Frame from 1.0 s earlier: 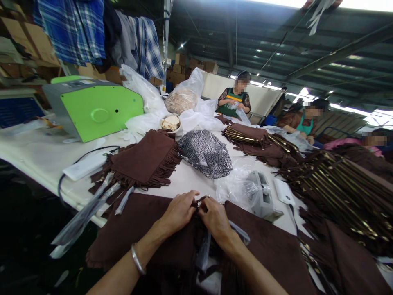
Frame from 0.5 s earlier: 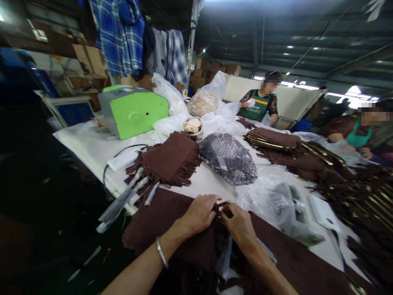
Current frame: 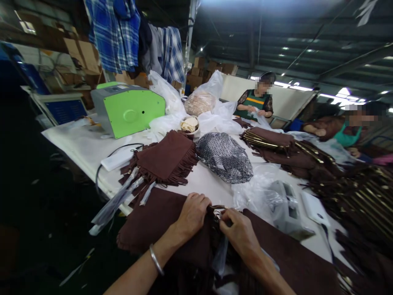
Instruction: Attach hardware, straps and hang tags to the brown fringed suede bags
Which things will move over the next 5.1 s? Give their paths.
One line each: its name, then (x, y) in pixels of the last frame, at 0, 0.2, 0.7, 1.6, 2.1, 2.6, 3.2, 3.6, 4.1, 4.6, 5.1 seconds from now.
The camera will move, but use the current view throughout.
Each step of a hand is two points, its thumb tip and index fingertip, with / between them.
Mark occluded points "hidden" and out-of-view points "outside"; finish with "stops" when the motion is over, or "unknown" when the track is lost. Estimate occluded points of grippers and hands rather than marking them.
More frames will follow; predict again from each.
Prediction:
brown fringed suede bag: (167, 228) (166, 226) (168, 228) (166, 227) (171, 239) (177, 216) (185, 215) (188, 220) (209, 229) (205, 233) (192, 224)
plastic-wrapped strap with gold clasp: (269, 260) (268, 254) (267, 255) (255, 238) (249, 228) (280, 255) (241, 218) (241, 221) (248, 218) (245, 221) (241, 210)
left hand: (206, 208)/(212, 209) (206, 207)/(212, 206) (212, 213)/(213, 209) (221, 230)/(220, 220) (199, 190)/(198, 196) (177, 159)/(171, 157) (228, 205)/(221, 201) (227, 225)/(221, 213) (233, 209)/(229, 208) (233, 217)/(233, 214) (234, 209)/(229, 205)
right hand: (224, 219)/(224, 225) (226, 217)/(224, 222) (223, 213)/(221, 218) (223, 221)/(223, 217) (248, 202)/(245, 199) (273, 212)/(274, 216) (250, 212)/(251, 221) (251, 216)/(251, 223) (254, 218)/(255, 225) (245, 218)/(247, 225) (244, 215)/(244, 222)

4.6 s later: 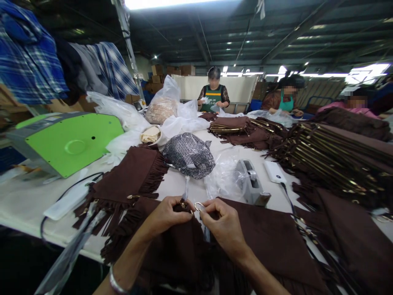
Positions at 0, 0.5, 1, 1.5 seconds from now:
brown fringed suede bag: (163, 246) (154, 241) (151, 244) (147, 242)
plastic-wrapped strap with gold clasp: (203, 215) (199, 205) (196, 204) (195, 204)
left hand: (191, 216)/(193, 212) (195, 206)/(192, 204) (192, 206)/(193, 200) (190, 204)/(194, 199)
right hand: (203, 211)/(205, 218) (203, 209)/(203, 215) (200, 207)/(199, 213) (199, 207)/(199, 212)

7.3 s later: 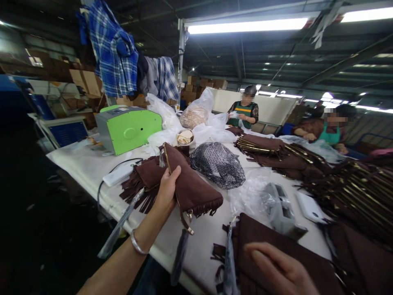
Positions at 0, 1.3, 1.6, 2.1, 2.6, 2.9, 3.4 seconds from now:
brown fringed suede bag: (190, 187) (185, 182) (183, 182) (182, 185) (181, 187) stops
plastic-wrapped strap with gold clasp: (181, 254) (224, 263) (221, 262) (206, 224) (204, 224) (203, 225) (213, 268)
left hand: (182, 168)/(179, 164) (204, 204)/(209, 206) (199, 203)/(203, 206) (194, 208)/(196, 209) (191, 216)/(196, 214) (189, 218)/(193, 216) (180, 218)/(189, 212)
right hand: (252, 256)/(249, 252) (214, 212)/(211, 212) (209, 217)/(206, 219) (200, 222)/(199, 212) (203, 225)/(197, 213) (201, 222)/(196, 211) (196, 216)/(191, 206)

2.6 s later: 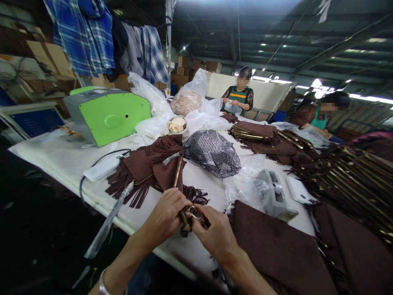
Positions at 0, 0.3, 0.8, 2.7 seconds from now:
brown fringed suede bag: (174, 180) (173, 179) (171, 180) (153, 211)
plastic-wrapped strap with gold clasp: (200, 218) (199, 218) (210, 261) hidden
left hand: (186, 210)/(191, 208) (183, 212)/(188, 211) (174, 213)/(183, 206) (146, 174)/(150, 169)
right hand: (198, 219)/(192, 207) (197, 216)/(191, 204) (190, 209)/(185, 199) unknown

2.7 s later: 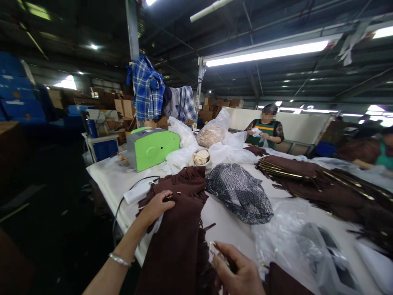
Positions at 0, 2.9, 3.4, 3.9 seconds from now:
brown fringed suede bag: (175, 246) hidden hidden outside

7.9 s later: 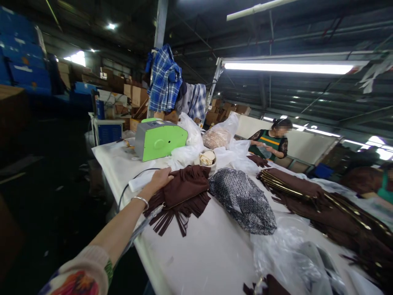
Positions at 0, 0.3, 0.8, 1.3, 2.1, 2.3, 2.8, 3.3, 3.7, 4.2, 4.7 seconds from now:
brown fringed suede bag: (185, 187) (192, 195) (219, 233) (219, 245) (197, 237) (192, 239) (181, 261) (202, 247) (211, 254) (199, 249) (236, 243)
plastic-wrapped strap with gold clasp: (132, 239) (149, 239) outside outside hidden hidden hidden hidden (156, 282) (150, 284) outside
left hand: (175, 173)/(172, 173) (190, 174)/(185, 174) (199, 204)/(196, 204) (199, 247)/(202, 245) (192, 210)/(189, 202) (193, 215)/(189, 201) (188, 215)/(197, 202) (205, 219)/(215, 214) (173, 223)/(175, 229) (179, 235)/(176, 236) (223, 256)/(226, 249)

